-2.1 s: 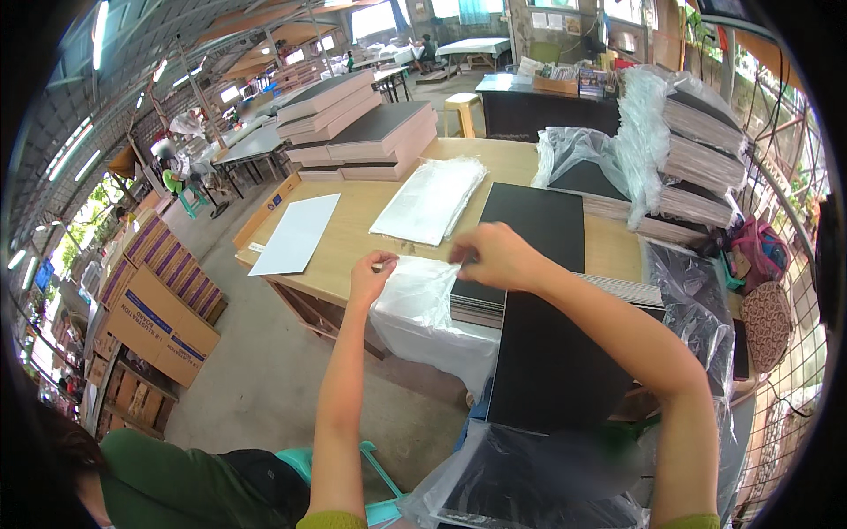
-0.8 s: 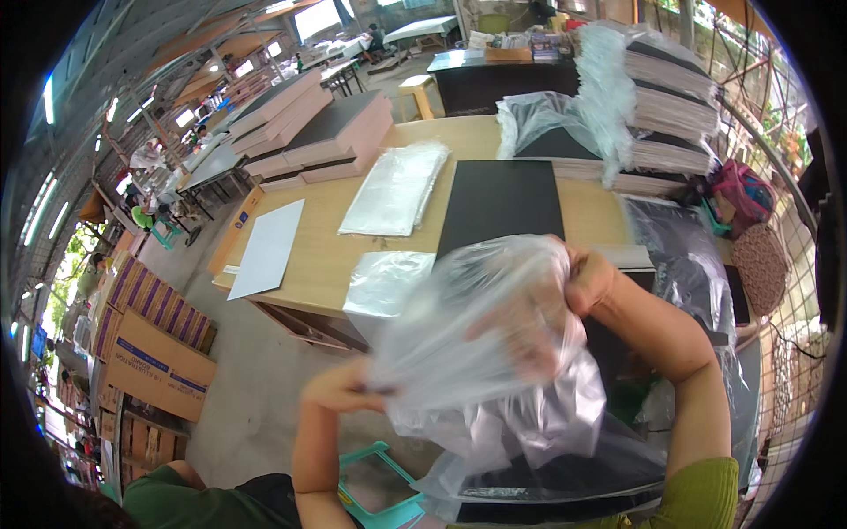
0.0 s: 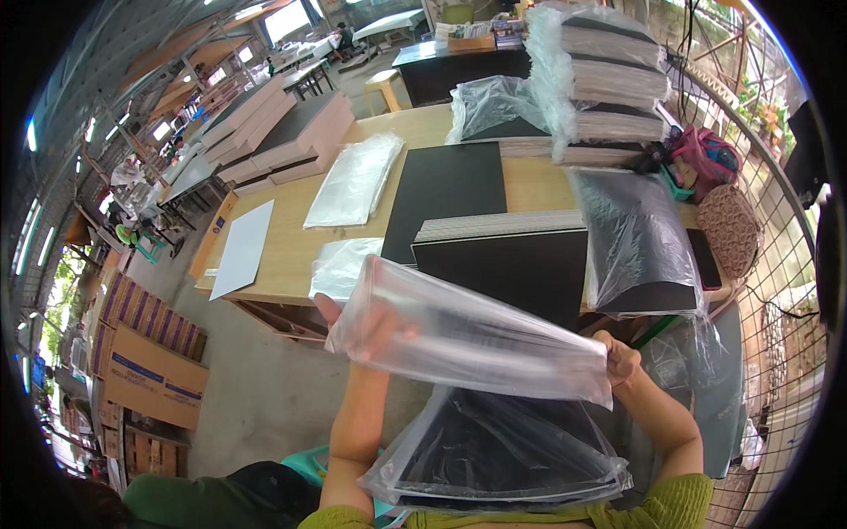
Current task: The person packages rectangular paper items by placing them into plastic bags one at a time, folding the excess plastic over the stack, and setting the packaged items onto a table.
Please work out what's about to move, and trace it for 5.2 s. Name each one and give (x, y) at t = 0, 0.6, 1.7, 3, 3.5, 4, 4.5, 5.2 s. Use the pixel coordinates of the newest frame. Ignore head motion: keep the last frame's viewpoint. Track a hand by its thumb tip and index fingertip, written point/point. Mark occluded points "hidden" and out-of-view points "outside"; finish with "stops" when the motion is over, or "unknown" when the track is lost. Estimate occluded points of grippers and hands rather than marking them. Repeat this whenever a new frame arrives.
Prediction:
clear plastic bag: (470, 341) (510, 267) (481, 316) (517, 448) (510, 439) (505, 444) (506, 436) (511, 447)
black and white paper board: (510, 284) (505, 319) (498, 348) (511, 445) (506, 434) (503, 443) (505, 436) (510, 447)
left hand: (312, 296)/(369, 272) (403, 296)/(411, 252) (395, 325)/(411, 299) (442, 395)/(447, 398) (452, 382)/(452, 390) (440, 368)/(440, 378) (443, 378)/(447, 381) (451, 380)/(451, 382)
right hand: (631, 369)/(600, 369) (592, 267)/(588, 232) (601, 315)/(589, 276) (578, 405)/(577, 409) (581, 394)/(574, 390) (567, 380)/(566, 372) stops

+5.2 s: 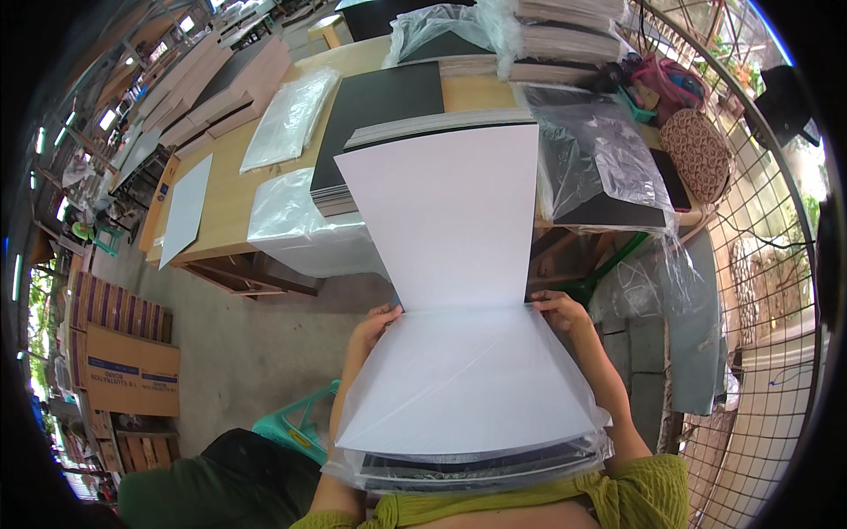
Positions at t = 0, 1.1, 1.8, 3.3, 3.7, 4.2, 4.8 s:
clear plastic bag: (470, 381) (472, 382) (446, 365) stops
black and white paper board: (470, 381) (473, 382) (450, 366) stops
clear plastic bag: (298, 227) (298, 227) (317, 220) (302, 219) (298, 216) (321, 273) (415, 265)
left hand: (401, 311)/(401, 314) (385, 320)/(385, 313) (276, 198)/(270, 194) (268, 179)/(247, 160) (292, 178)/(303, 178) (230, 315)/(243, 293) (238, 227)/(247, 224)
right hand: (535, 304)/(531, 297) (544, 325)/(546, 314) (583, 308)/(581, 279) (281, 166)/(276, 161) (285, 152)/(282, 153) (385, 234)/(358, 247) (540, 267)/(525, 279)

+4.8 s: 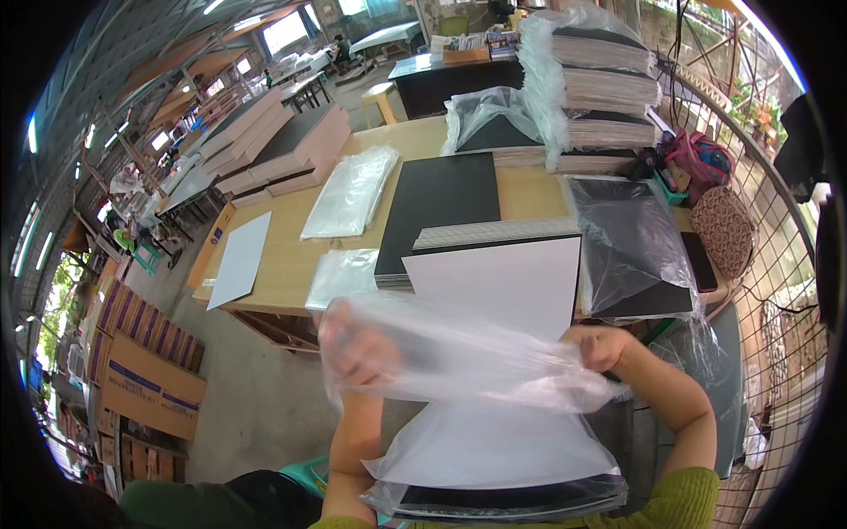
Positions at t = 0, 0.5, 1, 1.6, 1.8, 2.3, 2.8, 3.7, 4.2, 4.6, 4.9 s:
clear plastic bag: (470, 357) (503, 334) (488, 290) (489, 381) (494, 443) (497, 452) (501, 456) (502, 454) (499, 457) (503, 456) (491, 452)
black and white paper board: (500, 291) (500, 291) (493, 328) (489, 386) (496, 443) (498, 452) (501, 456) (502, 455) (499, 457) (503, 456) (491, 452)
left hand: (321, 314)/(338, 319) (410, 336)/(409, 326) (397, 297)/(401, 306) (407, 373)/(409, 379) (427, 390)/(429, 400) (445, 393)/(437, 395) (443, 381)/(432, 383) (445, 370)/(438, 374) (421, 369)/(418, 366) (443, 407)/(456, 398) (385, 368)/(378, 363)
right hand: (576, 362)/(562, 371) (600, 323)/(605, 329) (586, 269)/(586, 272) (568, 371)/(566, 374) (564, 402)/(563, 401) (572, 382)/(570, 381) (562, 374)/(561, 370) (560, 375)/(564, 369) (588, 369)/(592, 364) (568, 396)/(560, 391) (596, 392)/(598, 393)

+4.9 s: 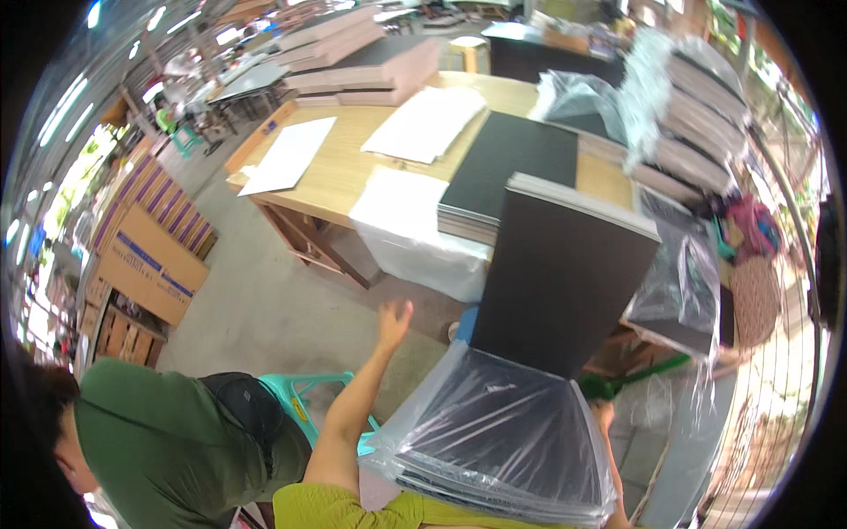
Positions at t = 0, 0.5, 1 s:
left hand: (408, 304)/(401, 298) (382, 188)/(378, 185) (372, 185)/(369, 180)
right hand: (591, 399)/(592, 401) (643, 375)/(646, 367) (598, 321)/(601, 303)

